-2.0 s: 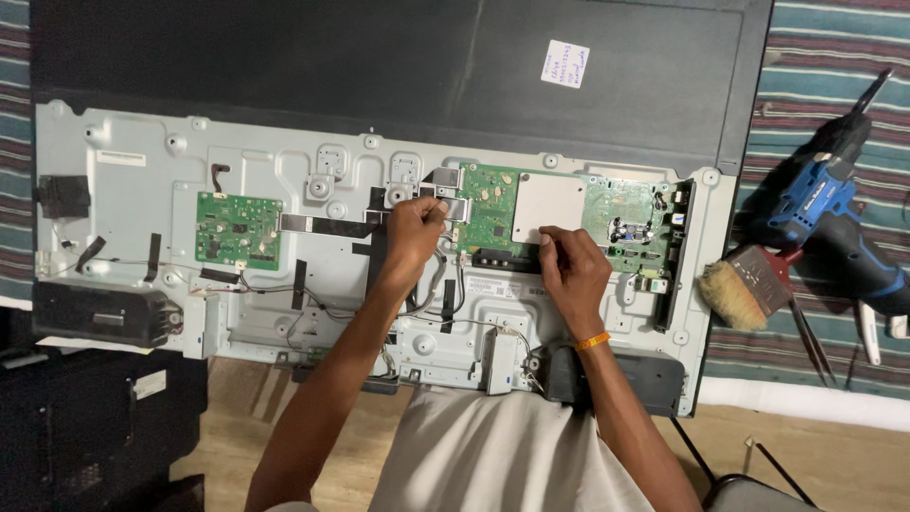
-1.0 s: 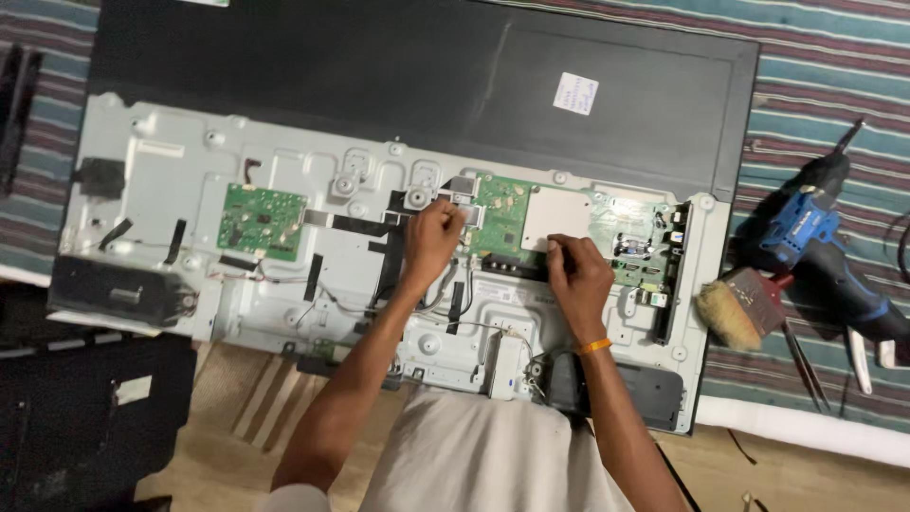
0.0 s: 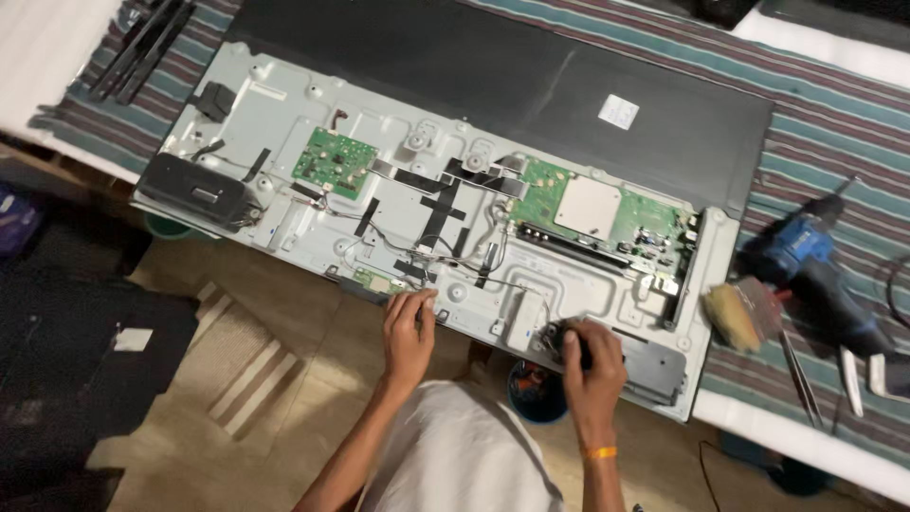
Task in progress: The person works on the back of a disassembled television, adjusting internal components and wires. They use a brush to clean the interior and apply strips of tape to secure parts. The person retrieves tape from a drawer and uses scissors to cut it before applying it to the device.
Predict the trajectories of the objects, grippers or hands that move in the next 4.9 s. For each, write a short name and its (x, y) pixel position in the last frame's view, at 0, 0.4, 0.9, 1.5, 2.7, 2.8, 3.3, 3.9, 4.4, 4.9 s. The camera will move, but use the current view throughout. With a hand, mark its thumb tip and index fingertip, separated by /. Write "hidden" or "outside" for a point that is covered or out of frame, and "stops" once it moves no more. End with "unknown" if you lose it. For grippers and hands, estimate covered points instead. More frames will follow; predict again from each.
red-handled paintbrush: (749, 309) (749, 309) (747, 297) (752, 302) (416, 191) (403, 233) (339, 219) (222, 286) (309, 180) (302, 146)
left hand: (429, 301)/(434, 293) (440, 370)/(442, 347) (372, 397)/(371, 388) (338, 347)/(341, 336) (361, 196)/(396, 165) (361, 190)/(398, 161) (346, 164)/(376, 141) (190, 120)/(200, 107) (132, 192)/(148, 186) (123, 202)/(135, 195)
right hand: (572, 335)/(576, 328) (530, 407)/(528, 400) (728, 267)/(788, 298) (774, 263)/(751, 257) (420, 218)/(413, 200) (409, 230)/(408, 214) (342, 241)/(347, 222) (243, 306)/(207, 293) (302, 200)/(310, 191) (304, 128)/(312, 131)

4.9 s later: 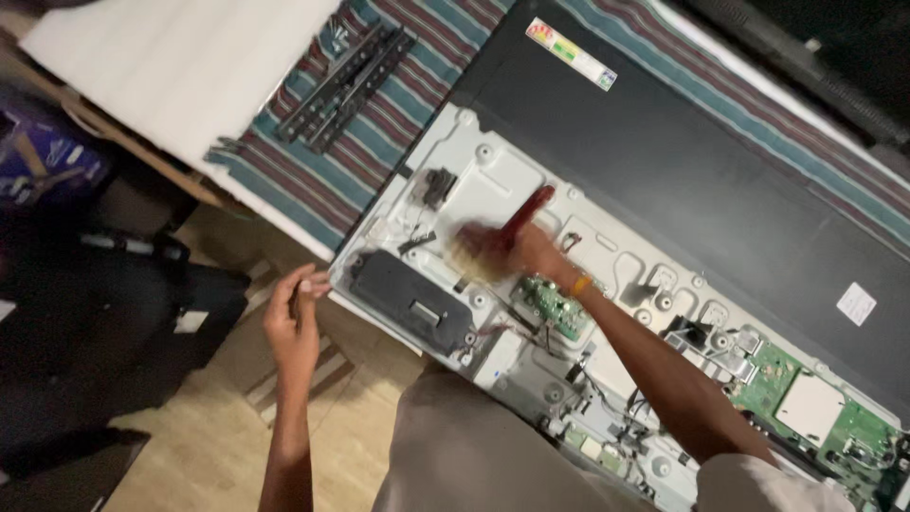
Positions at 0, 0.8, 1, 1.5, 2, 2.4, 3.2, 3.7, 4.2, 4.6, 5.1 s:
red-handled paintbrush: (498, 239) (554, 150) (475, 58) (391, 170) (339, 194) (313, 267) (397, 287) (441, 356) (486, 438) (412, 380) (545, 369)
left hand: (309, 282)/(315, 267) (291, 319)/(283, 296) (425, 209)/(372, 170) (487, 261)/(497, 236) (502, 255)/(493, 230) (506, 256)/(491, 223) (493, 424)/(495, 406) outside/(541, 495) (369, 406)/(379, 382) (178, 341)/(193, 326) (274, 309)/(290, 292)
right hand: (499, 214)/(501, 213) (549, 152)/(561, 136) (444, 55)/(468, 46) (389, 190)/(393, 183) (374, 211)/(366, 195) (332, 261)/(313, 247) (396, 302)/(391, 271) (462, 366)/(430, 340) (469, 419)/(497, 403) (338, 330)/(341, 308) (537, 369)/(553, 355)

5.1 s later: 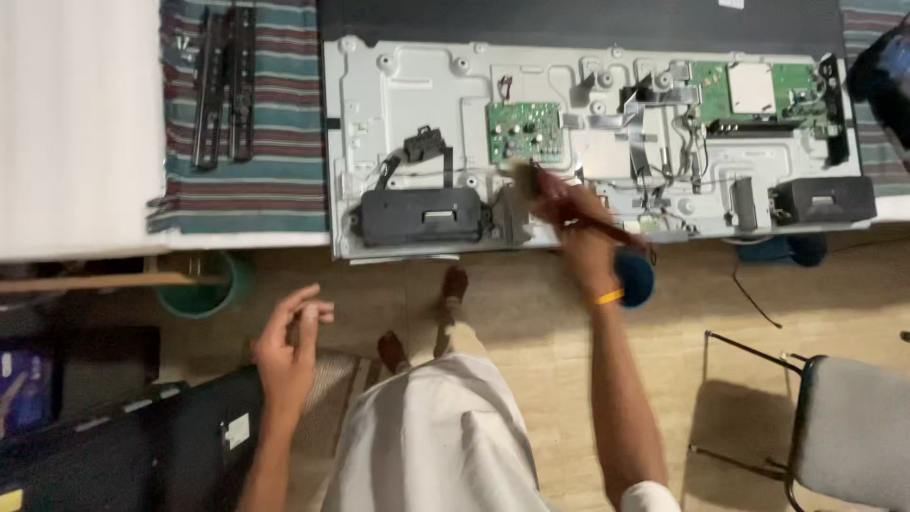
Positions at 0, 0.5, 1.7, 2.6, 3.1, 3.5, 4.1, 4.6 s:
red-handled paintbrush: (557, 199) (557, 88) outside (701, 221) (647, 212) (812, 242) (779, 207) (731, 187)
left hand: (313, 310)/(315, 289) (385, 237)/(385, 222) (427, 192)/(422, 177) (470, 177)/(474, 164) (481, 181)/(483, 174) (491, 194)/(492, 183) (524, 209)/(522, 197) (560, 226)/(555, 216)
right hand: (551, 204)/(555, 184) (548, 96)/(542, 84) outside (661, 238)/(656, 214) (641, 245)/(635, 214) (760, 253)/(777, 261) (754, 234)/(759, 227) (731, 193)/(732, 189)

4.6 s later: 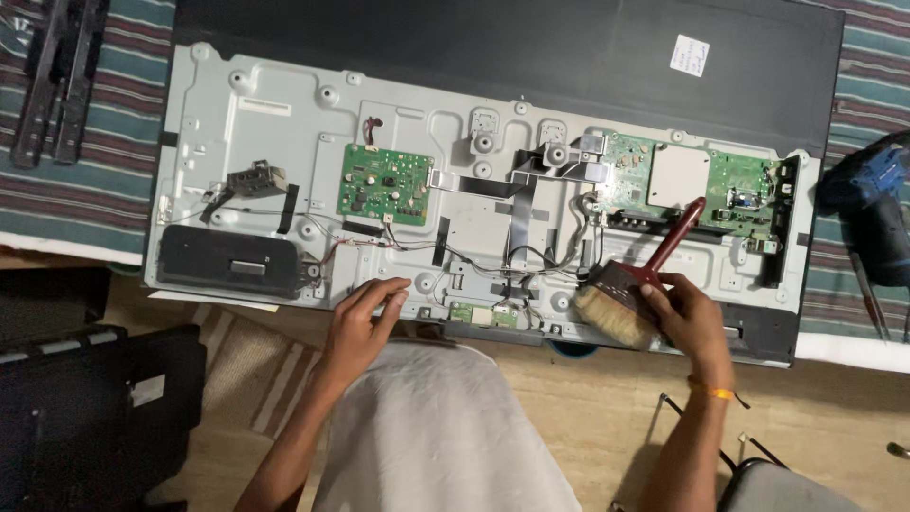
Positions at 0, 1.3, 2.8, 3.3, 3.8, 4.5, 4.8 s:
left hand: (401, 297)/(404, 283) (676, 405)/(682, 398) outside outside outside outside outside
right hand: (646, 287)/(656, 280) (602, 418)/(612, 403) outside outside outside outside outside

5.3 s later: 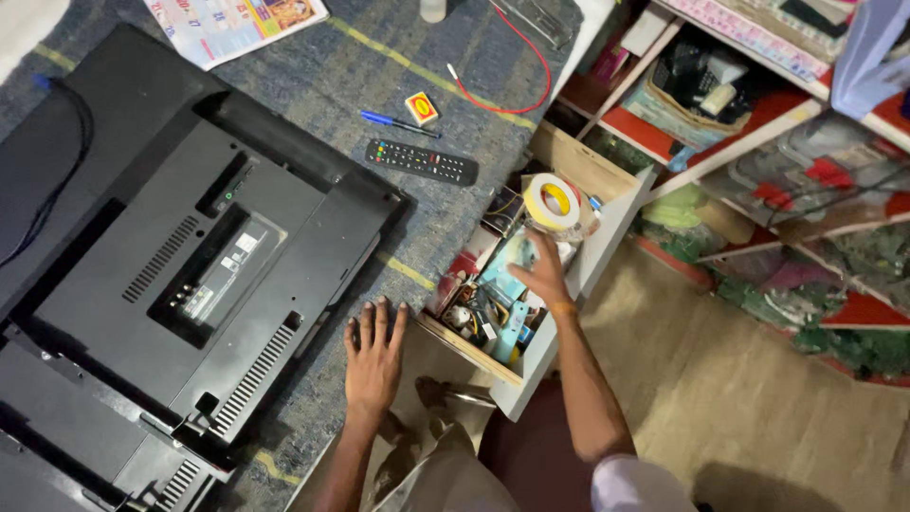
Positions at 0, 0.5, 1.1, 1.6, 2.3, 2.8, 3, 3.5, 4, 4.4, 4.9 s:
roll of cream masking tape: hidden (571, 302) outside outside outside outside outside outside outside outside outside
left hand: (389, 348)/(399, 305) (438, 343)/(412, 299) outside outside outside outside outside outside outside outside outside
right hand: (507, 269)/(523, 230) (601, 296)/(581, 267) outside/(247, 511) outside outside outside outside outside outside outside outside

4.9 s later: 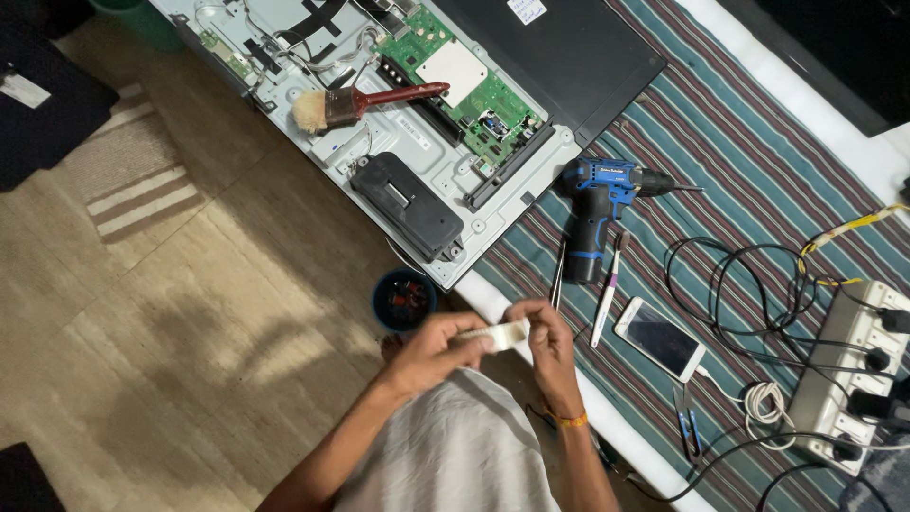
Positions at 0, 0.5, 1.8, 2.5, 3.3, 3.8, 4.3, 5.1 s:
roll of cream masking tape: (492, 337) (520, 346) (496, 302) (496, 308) (500, 305) (479, 339) (450, 368) (470, 349)
left hand: (492, 349)/(496, 349) (488, 356)/(501, 357) (466, 318)/(461, 308) (466, 323)/(462, 307) (465, 316)/(465, 305) (452, 344)/(445, 334) (447, 373)/(444, 365) (505, 388)/(472, 318)
right hand: (526, 328)/(511, 317) (566, 300)/(547, 326) (476, 341)/(480, 314) (476, 345)/(480, 317) (479, 341)/(478, 319) (470, 370)/(475, 336) (462, 371)/(466, 358) (483, 349)/(490, 339)

